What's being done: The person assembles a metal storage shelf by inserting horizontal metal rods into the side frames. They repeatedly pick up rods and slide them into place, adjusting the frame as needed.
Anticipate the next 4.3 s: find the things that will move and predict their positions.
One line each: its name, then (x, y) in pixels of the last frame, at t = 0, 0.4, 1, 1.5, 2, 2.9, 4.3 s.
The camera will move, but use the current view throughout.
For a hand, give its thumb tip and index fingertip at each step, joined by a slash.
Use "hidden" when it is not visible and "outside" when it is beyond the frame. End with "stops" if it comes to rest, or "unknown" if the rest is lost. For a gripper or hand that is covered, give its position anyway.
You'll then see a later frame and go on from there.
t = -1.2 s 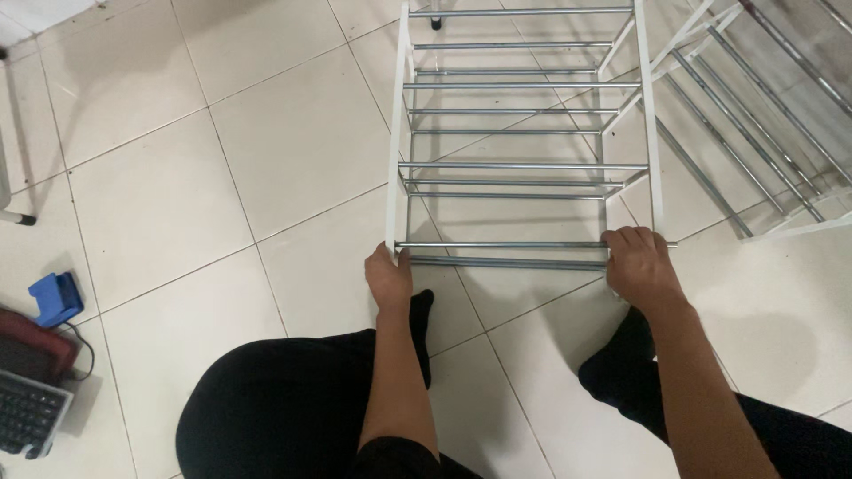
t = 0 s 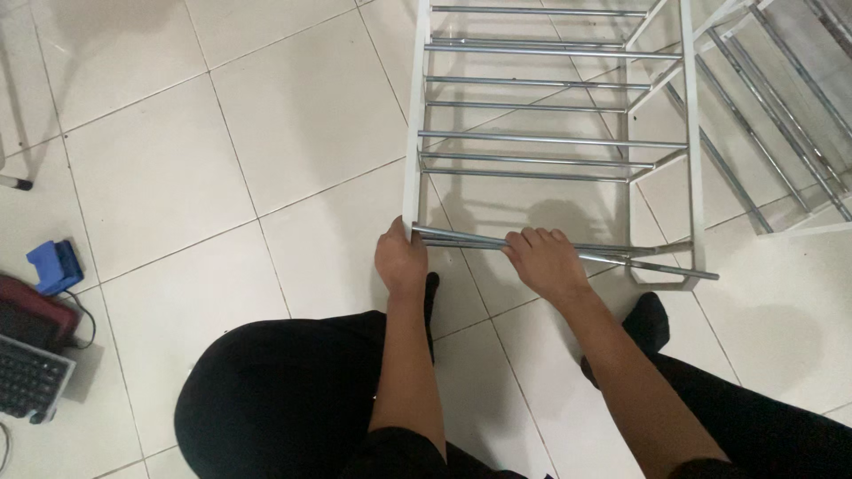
white-framed rack with metal bars: (549, 122) (550, 133) (551, 139) stops
chrome metal rod: (564, 251) (587, 216) (585, 218) (588, 210) (582, 209) (585, 224) (559, 224)
left hand: (414, 234)/(408, 226) (426, 218)/(406, 181) (400, 224)/(378, 198) (400, 223)/(384, 210) (400, 221)/(378, 207) (403, 219)/(387, 203) (393, 221)/(381, 207)
right hand: (508, 252)/(514, 243) (526, 216)/(536, 209) (501, 219)/(514, 211) (496, 212)/(510, 214) (484, 213)/(499, 218) (586, 212)/(606, 230) (629, 232)/(662, 224)

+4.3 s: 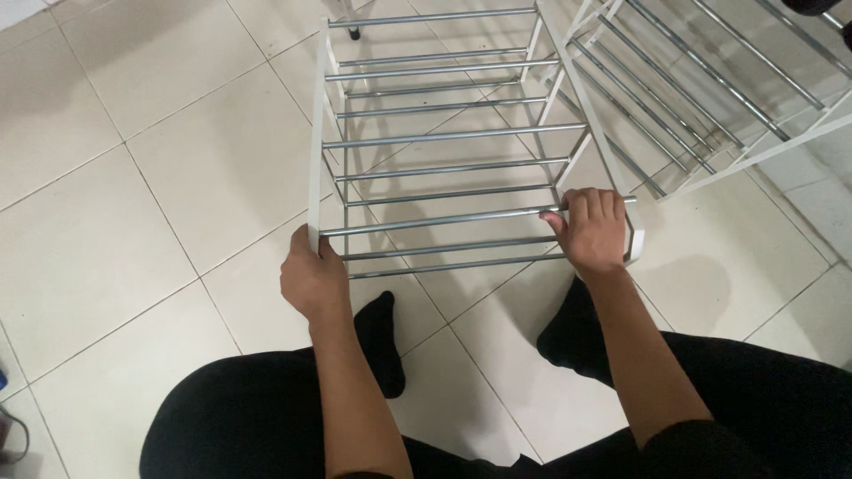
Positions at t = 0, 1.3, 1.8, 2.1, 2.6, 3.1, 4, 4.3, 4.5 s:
white-framed rack with metal bars: (455, 144) (459, 143) (464, 143) (465, 143) (465, 145) (463, 146) (453, 148) (446, 134) (431, 139)
chrome metal rod: (479, 216) (476, 225) (492, 218) (487, 221) (488, 226) (480, 225) (468, 236) (456, 224) (448, 230)
left hand: (322, 238)/(309, 227) (325, 241)/(314, 218) (336, 245)/(325, 226) (338, 243)/(325, 223) (341, 247)/(330, 227) (339, 248)/(330, 228) (338, 258)/(327, 237) (438, 241)/(423, 205) (517, 242)/(521, 199)
right hand: (539, 212)/(565, 199) (502, 219)/(521, 226) (472, 225)/(514, 229) (474, 228)/(499, 219) (477, 228)/(494, 234) (550, 224)/(592, 189) (591, 230)/(597, 215) (587, 213)/(598, 196) (571, 207)/(584, 184)

